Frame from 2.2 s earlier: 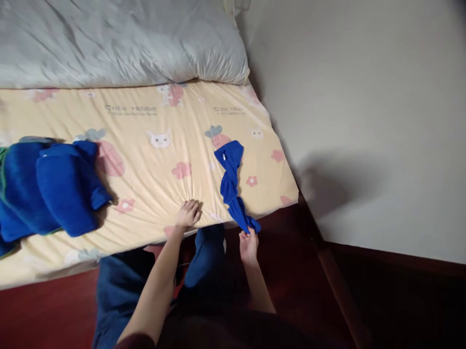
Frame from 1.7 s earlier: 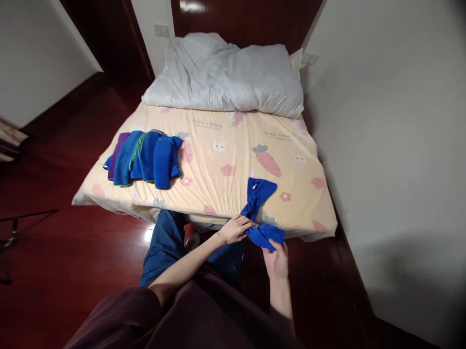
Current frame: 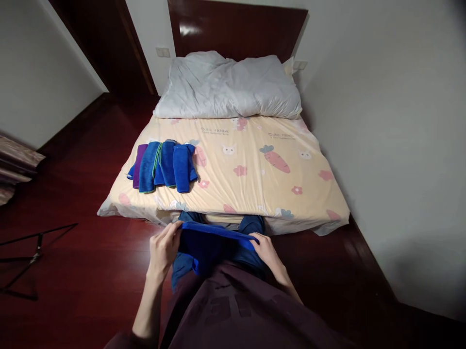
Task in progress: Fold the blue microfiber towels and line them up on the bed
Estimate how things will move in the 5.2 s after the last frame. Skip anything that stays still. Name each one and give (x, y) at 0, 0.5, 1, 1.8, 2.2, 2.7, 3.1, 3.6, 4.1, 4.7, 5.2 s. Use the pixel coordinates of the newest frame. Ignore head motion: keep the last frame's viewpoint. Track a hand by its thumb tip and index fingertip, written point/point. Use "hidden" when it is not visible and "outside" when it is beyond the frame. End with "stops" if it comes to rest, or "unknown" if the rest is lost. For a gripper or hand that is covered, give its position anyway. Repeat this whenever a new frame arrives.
blue microfiber towel: (215, 244) (261, 250) (259, 227) (267, 183) (266, 187) (270, 190) (268, 192) (251, 182) (251, 176) stops
left hand: (180, 228)/(185, 224) (190, 238)/(192, 240) (186, 214)/(186, 215) (187, 156)/(187, 158) (192, 163)/(190, 162) (187, 170)/(185, 171) (197, 164)/(195, 167) (209, 161)/(207, 164) (215, 158)/(211, 155) (245, 172)/(246, 164) (228, 168)/(225, 161)
right hand: (250, 238)/(247, 236) (317, 246)/(326, 260) unknown

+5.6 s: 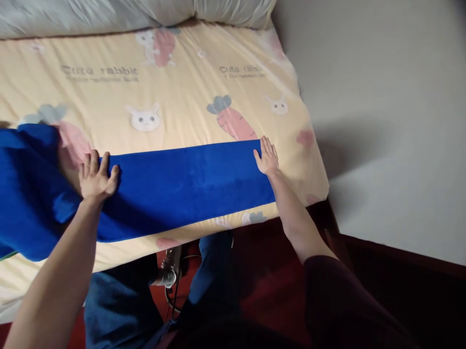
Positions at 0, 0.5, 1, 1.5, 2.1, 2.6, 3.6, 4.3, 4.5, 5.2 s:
left hand: (118, 167)/(108, 152) (122, 166)/(108, 152) (200, 196)/(198, 180) (156, 212)/(147, 191) (127, 222)/(110, 207) (110, 197)/(93, 184) (120, 184)/(112, 164) (114, 176)/(101, 159) (157, 200)/(158, 186) (174, 259)/(183, 243)
right hand: (256, 151)/(262, 138) (257, 150)/(262, 138) (197, 196)/(194, 180) (237, 188)/(238, 172) (268, 186)/(271, 172) (267, 187)/(270, 171) (244, 162)/(246, 148) (257, 158)/(262, 147) (226, 225)/(224, 215) (198, 234)/(200, 219)

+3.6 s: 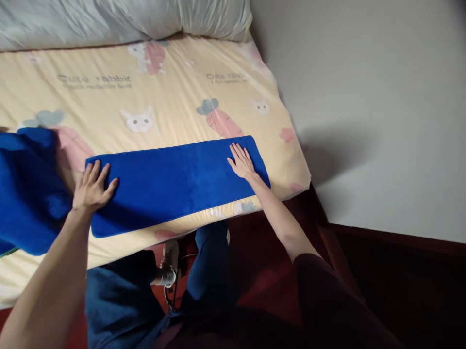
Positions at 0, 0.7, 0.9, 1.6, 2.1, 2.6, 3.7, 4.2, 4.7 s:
blue microfiber towel: (183, 181) (183, 181) (183, 181) (183, 181) (183, 181) (191, 179) (193, 182) (186, 195) (143, 185)
left hand: (117, 182)/(109, 164) (112, 174)/(98, 159) (153, 194)/(153, 182) (172, 248)/(179, 234) (169, 167)/(175, 166) (183, 149)/(185, 146) (180, 133)/(184, 132) (137, 96)/(129, 89) unknown
right hand: (233, 157)/(234, 145) (244, 153)/(248, 143) (219, 214)/(217, 205) (193, 223)/(195, 211) (192, 220)/(192, 208) (193, 218)/(193, 208) (206, 222)/(206, 214) (254, 215)/(253, 194) (297, 150)/(303, 131)

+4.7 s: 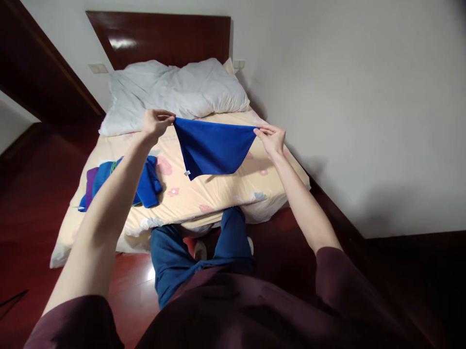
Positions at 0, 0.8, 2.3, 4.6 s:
blue microfiber towel: (213, 146) (208, 163) (195, 138) (205, 189)
right hand: (251, 128)/(256, 127) (248, 139)/(255, 139) (228, 120)/(234, 118) (217, 168)/(221, 170)

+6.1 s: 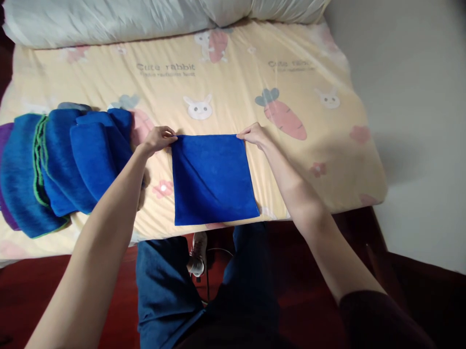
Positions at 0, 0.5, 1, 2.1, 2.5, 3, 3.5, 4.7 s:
blue microfiber towel: (213, 178) (213, 179) (214, 170) (215, 165) stops
left hand: (179, 140)/(177, 137) (176, 142)/(176, 141) (178, 128)/(173, 130) (186, 205)/(186, 199) (182, 208)/(177, 205) (184, 195)/(180, 185) (198, 145)/(191, 132) (204, 196)/(197, 178)
right hand: (235, 139)/(239, 136) (238, 137)/(240, 137) (240, 128)/(242, 127) (224, 138)/(226, 123) (224, 137)/(227, 123) (222, 136)/(225, 122) (220, 145)/(223, 130) (230, 188)/(234, 169)

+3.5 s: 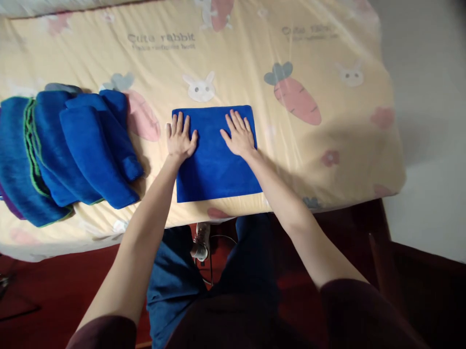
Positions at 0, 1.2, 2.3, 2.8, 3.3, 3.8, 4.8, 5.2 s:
left hand: (199, 132)/(191, 117) (206, 187)/(199, 168) (182, 203)/(189, 192) (179, 200)/(186, 189) (179, 192)/(181, 190) (178, 195)/(181, 193) (181, 194)/(181, 195) (181, 192)/(182, 194)
right hand: (222, 132)/(226, 114) (233, 179)/(238, 158) (261, 195)/(250, 183) (261, 192)/(252, 185) (258, 184)/(256, 182) (260, 185)/(257, 182) (260, 182)/(257, 181) (260, 181)/(256, 180)

